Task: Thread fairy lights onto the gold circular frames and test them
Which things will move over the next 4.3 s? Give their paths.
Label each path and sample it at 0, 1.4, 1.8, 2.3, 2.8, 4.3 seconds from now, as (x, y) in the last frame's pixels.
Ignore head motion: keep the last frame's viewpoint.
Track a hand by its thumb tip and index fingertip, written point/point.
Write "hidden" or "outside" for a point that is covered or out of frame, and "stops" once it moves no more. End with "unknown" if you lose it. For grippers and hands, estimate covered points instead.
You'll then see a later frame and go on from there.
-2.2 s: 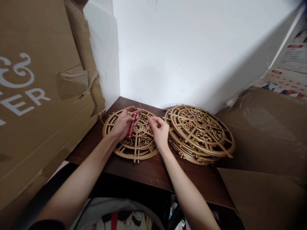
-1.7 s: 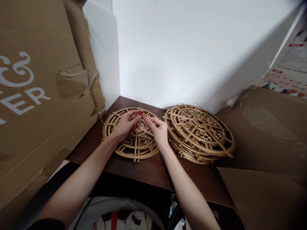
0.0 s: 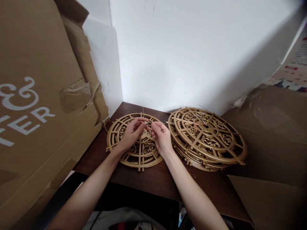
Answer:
thin fairy light wire: (148, 125) (149, 124) (148, 125) (149, 125) (149, 124) (132, 138)
left hand: (148, 125)/(148, 123) (148, 126)/(151, 122) (148, 126)/(150, 122) (147, 126)/(150, 122) (148, 126)/(149, 125) (131, 116)/(130, 118)
right hand: (152, 125)/(152, 125) (151, 125)/(151, 127) (150, 125)/(151, 126) (149, 125)/(150, 127) (151, 124)/(151, 123) (134, 141)/(132, 143)

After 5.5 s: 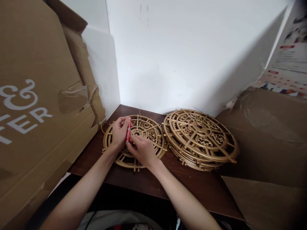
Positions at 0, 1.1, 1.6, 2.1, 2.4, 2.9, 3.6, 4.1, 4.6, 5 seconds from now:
red battery stick: (129, 130) (127, 133) (128, 132) (125, 130) (124, 135) (133, 137) (127, 133) (123, 133) (123, 132) (127, 136)
thin fairy light wire: (129, 140) (127, 142) (127, 142) (137, 131) (139, 128) (144, 128) (139, 123) (134, 126) (135, 126) (140, 127)
left hand: (130, 118)/(130, 121) (129, 119)/(127, 121) (130, 120)/(128, 121) (128, 117)/(126, 117) (132, 121)/(132, 120) (141, 126)/(142, 121) (136, 121)/(137, 120) (132, 119)/(132, 118) (130, 120)/(127, 113) (140, 123)/(141, 124)
right hand: (127, 142)/(130, 146) (127, 144)/(130, 149) (127, 145)/(131, 149) (138, 133)/(136, 136) (141, 130)/(138, 133) (152, 124)/(145, 130) (148, 127)/(147, 121) (139, 135)/(134, 133) (140, 131)/(142, 126) (141, 130)/(144, 127)

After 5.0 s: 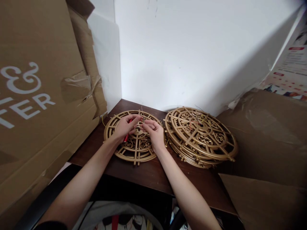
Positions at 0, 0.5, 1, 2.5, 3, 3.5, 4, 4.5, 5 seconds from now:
red battery stick: (128, 130) (128, 132) (128, 130) (135, 129) (133, 134) stops
left hand: (142, 117)/(143, 119) (145, 123)/(144, 121) (144, 123)/(142, 122) (139, 118)/(137, 115) (145, 124)/(145, 119) stops

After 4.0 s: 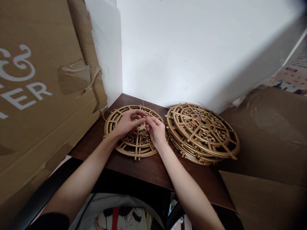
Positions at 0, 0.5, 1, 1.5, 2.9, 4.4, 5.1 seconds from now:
red battery stick: (133, 130) (133, 131) (133, 131) (133, 131) (130, 122) (132, 125) (132, 125)
thin fairy light wire: (146, 118) (146, 118) (146, 118) (146, 118) (129, 132) (135, 125) (132, 134)
left hand: (148, 120)/(147, 117) (147, 120)/(147, 118) (148, 120)/(146, 116) (147, 120)/(146, 118) (136, 109)/(133, 109) (138, 111)/(134, 111) (139, 112)/(135, 112)
right hand: (146, 118)/(147, 119) (147, 118)/(147, 119) (147, 118)/(147, 118) (147, 118)/(147, 118) (129, 134)/(129, 139) (132, 135)/(136, 139) (131, 135)/(136, 139)

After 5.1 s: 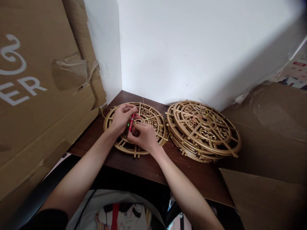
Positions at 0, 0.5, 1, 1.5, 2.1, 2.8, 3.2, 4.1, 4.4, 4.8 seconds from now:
red battery stick: (131, 123) (131, 123) (128, 122) (126, 127) (128, 127) (129, 125) (127, 124) (128, 126) (127, 125) (130, 123)
thin fairy light wire: (131, 131) (131, 131) (134, 121) (144, 116) (137, 118) (137, 116) (136, 116) (137, 117) (139, 117) (143, 115)
left hand: (138, 109)/(134, 109) (138, 108)/(134, 108) (137, 110)/(135, 108) (144, 117)/(143, 116) (139, 112)/(139, 113) (139, 111)/(138, 112) (139, 111)/(139, 111) (137, 112)/(137, 112) (138, 110)/(137, 111) (144, 114)/(139, 103)
right hand: (130, 133)/(135, 136) (131, 132)/(134, 136) (135, 123)/(135, 125) (147, 114)/(146, 116) (140, 121)/(144, 111) (137, 125)/(136, 118) (136, 126)/(134, 117) (136, 125)/(134, 118) (142, 121)/(140, 118) (146, 116)/(145, 115)

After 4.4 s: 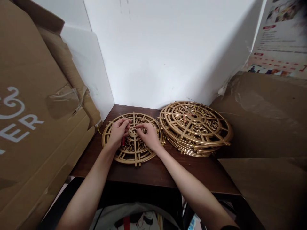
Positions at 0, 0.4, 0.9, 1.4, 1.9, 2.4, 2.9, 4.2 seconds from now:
thin fairy light wire: (134, 127) (137, 125) (141, 125) (139, 124) (141, 124) (139, 123) (141, 123) (136, 124)
left hand: (131, 121)/(131, 122) (138, 124)/(132, 114) (136, 123)/(129, 112) (129, 117)/(129, 118) (142, 127)/(142, 127) (141, 125)/(139, 127) (142, 126)/(141, 127) (137, 122)/(136, 122)
right hand: (138, 130)/(135, 128) (140, 125)/(139, 124) (143, 122)/(148, 110) (142, 123)/(143, 123) (145, 125)/(144, 126) (140, 124)/(139, 123) (141, 122)/(141, 123) (136, 127)/(135, 131)

